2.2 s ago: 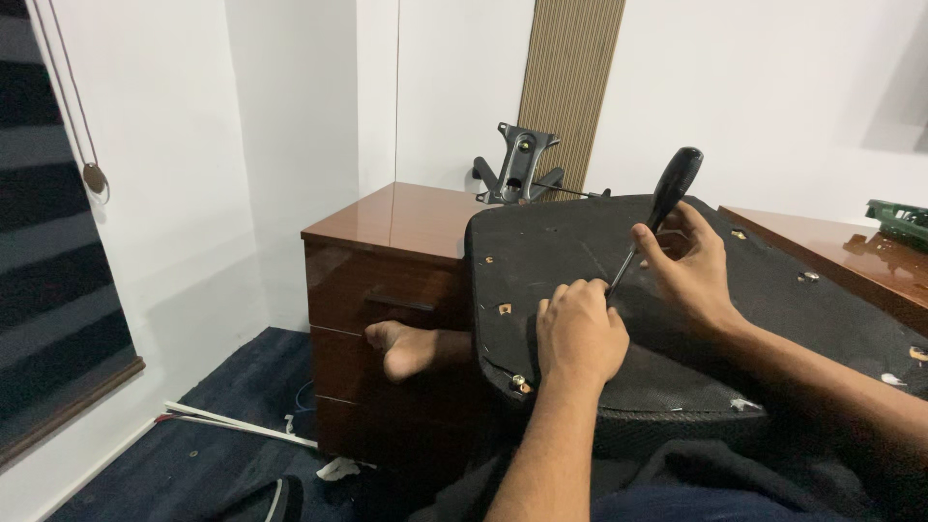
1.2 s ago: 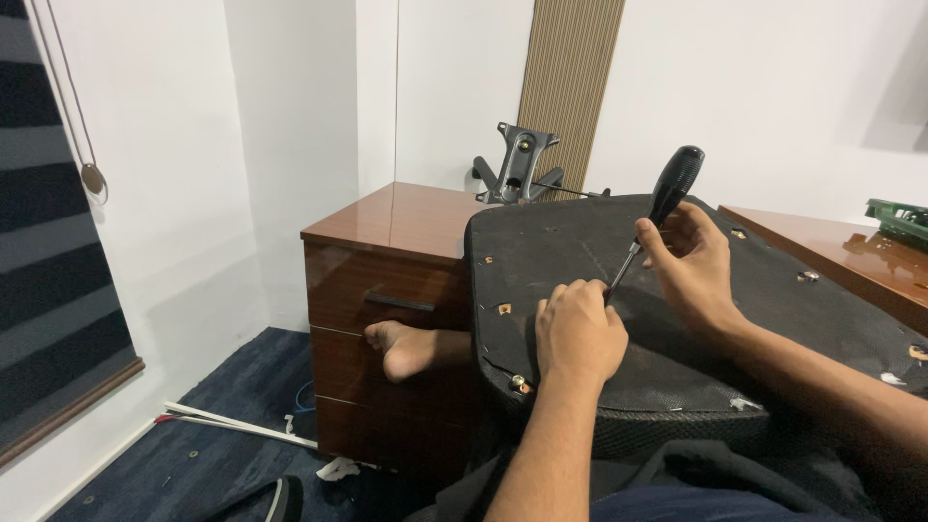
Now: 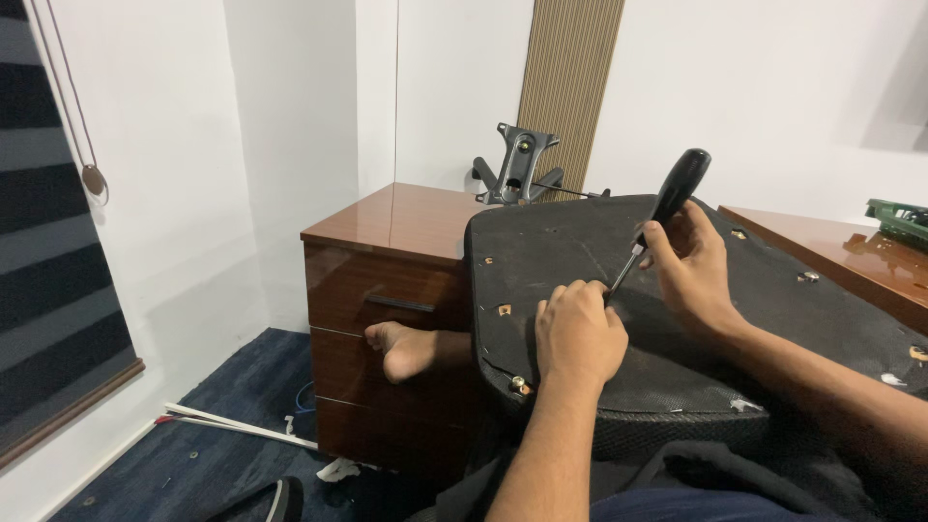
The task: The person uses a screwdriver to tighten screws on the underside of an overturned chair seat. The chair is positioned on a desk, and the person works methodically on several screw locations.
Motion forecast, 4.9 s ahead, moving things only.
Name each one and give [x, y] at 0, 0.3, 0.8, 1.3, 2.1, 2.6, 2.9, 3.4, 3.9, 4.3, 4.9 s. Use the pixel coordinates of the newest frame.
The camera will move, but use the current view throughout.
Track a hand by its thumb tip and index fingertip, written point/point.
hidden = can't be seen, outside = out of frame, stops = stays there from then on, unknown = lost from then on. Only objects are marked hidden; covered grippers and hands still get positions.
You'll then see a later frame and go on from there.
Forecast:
right hand: [648, 226]/[650, 218] [652, 222]/[653, 210] [643, 229]/[658, 204] [642, 226]/[657, 220] [648, 225]/[653, 207] [647, 228]/[663, 201] [656, 220]/[652, 214] [643, 229]/[665, 199] [632, 237]/[656, 206] [647, 236]/[659, 203] [648, 223]/[646, 210]

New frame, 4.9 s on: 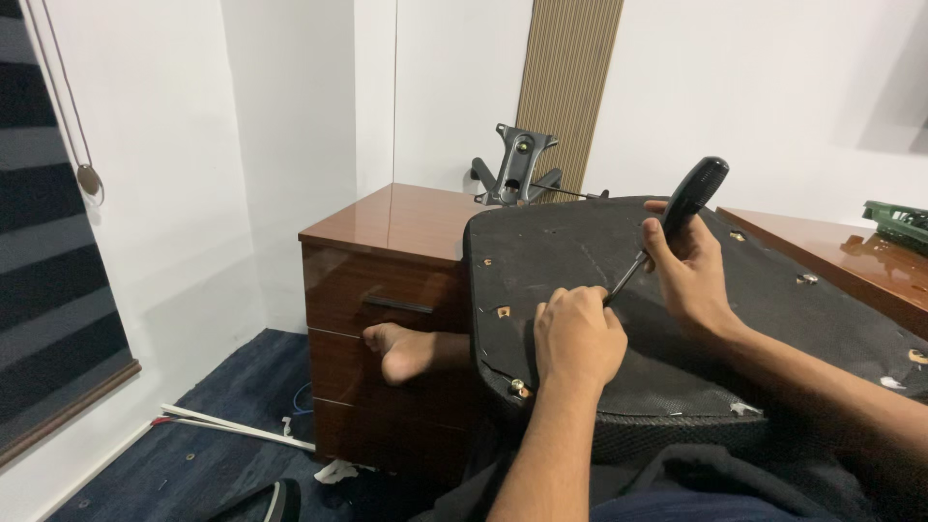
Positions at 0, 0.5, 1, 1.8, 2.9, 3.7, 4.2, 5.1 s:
black-handled screwdriver: [668, 225] [660, 219] [659, 218] [658, 218] [651, 218] [656, 221] [665, 224] [664, 223]
right hand: [647, 224]/[644, 211] [652, 226]/[652, 209] [635, 230]/[647, 228] [636, 232]/[647, 225] [646, 231]/[666, 199] [641, 232]/[659, 205] [639, 227]/[647, 213] [638, 226]/[658, 201]

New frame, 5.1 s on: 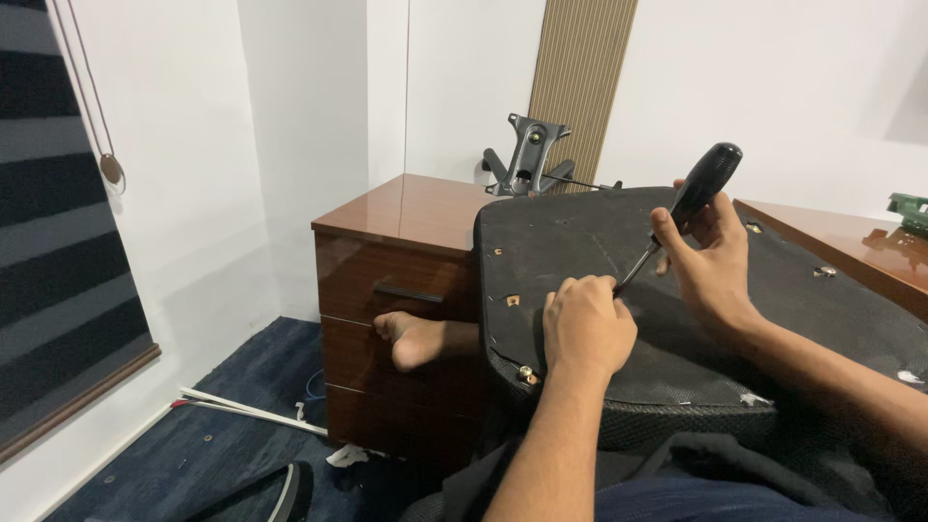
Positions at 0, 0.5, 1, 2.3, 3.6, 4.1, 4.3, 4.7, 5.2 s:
right hand: [654, 215]/[674, 190] [672, 209]/[683, 198] [650, 220]/[677, 200] [652, 220]/[660, 205] [655, 219]/[668, 204] [658, 219]/[670, 192] [650, 224]/[672, 208] [662, 218]/[668, 192] [648, 225]/[660, 211]

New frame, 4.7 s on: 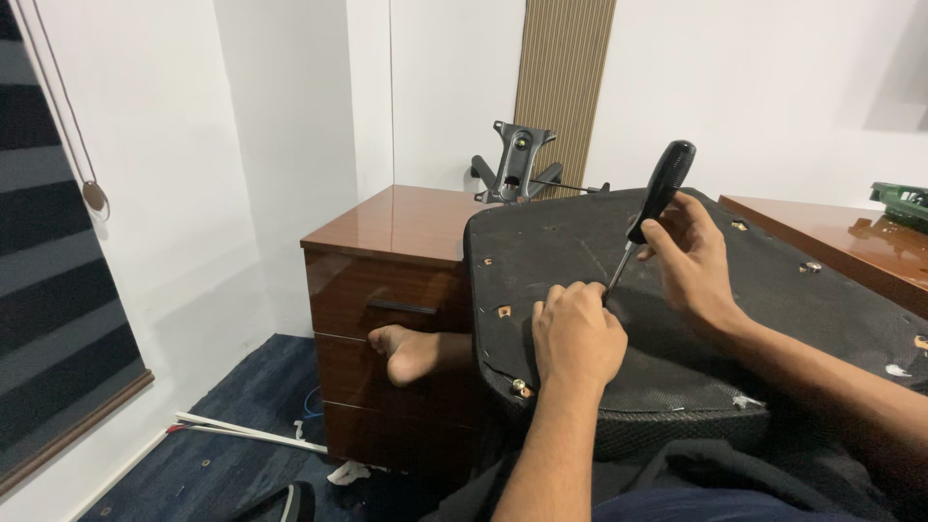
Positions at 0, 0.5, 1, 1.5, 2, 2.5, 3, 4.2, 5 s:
black-handled screwdriver: [650, 213] [651, 213] [660, 214] [669, 222] [659, 226] [618, 257] [614, 274] [648, 290] [656, 289]
black chair seat: [689, 303] [689, 303] [689, 303] [689, 303] [689, 303] [689, 303] [709, 299] [694, 295] [697, 292]
small metal screw: [518, 384] [518, 384] [518, 384] [518, 384] [518, 384] [522, 370] [541, 355] hidden [610, 384]
left hand: [604, 309]/[599, 295] [602, 308]/[597, 294] [604, 309]/[598, 297] [613, 324]/[578, 290] [617, 355]/[596, 317] [532, 379]/[515, 375] [547, 355]/[510, 327] [624, 395]/[595, 385] [620, 397]/[599, 391]
right hand: [645, 221]/[650, 195] [632, 228]/[644, 214] [639, 222]/[652, 217] [661, 217]/[669, 211] [649, 218]/[665, 201] [616, 246]/[633, 234] [620, 246]/[633, 253] [646, 268]/[650, 266] [667, 267]/[651, 253]

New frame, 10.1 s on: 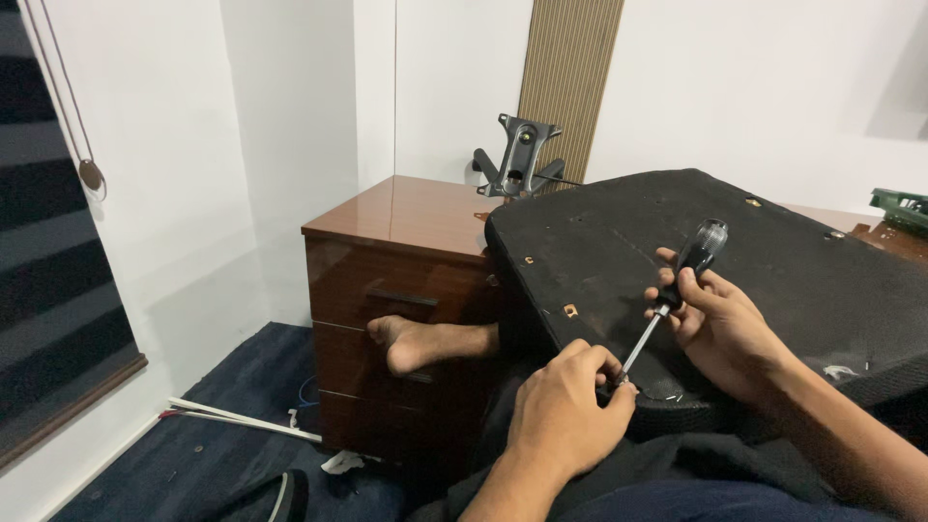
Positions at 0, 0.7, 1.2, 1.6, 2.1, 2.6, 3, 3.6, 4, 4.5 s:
left hand: [632, 391]/[613, 391] [633, 391]/[615, 390] [635, 385]/[608, 389] [633, 379]/[609, 386] [626, 394]/[624, 392] [637, 380]/[615, 386] [639, 386]/[622, 367] [639, 380]/[603, 389] [629, 385]/[624, 384] [626, 383]/[621, 383]
right hand: [687, 267]/[660, 256] [690, 264]/[666, 256] [691, 264]/[665, 260] [692, 263]/[666, 264] [693, 264]/[676, 266] stops

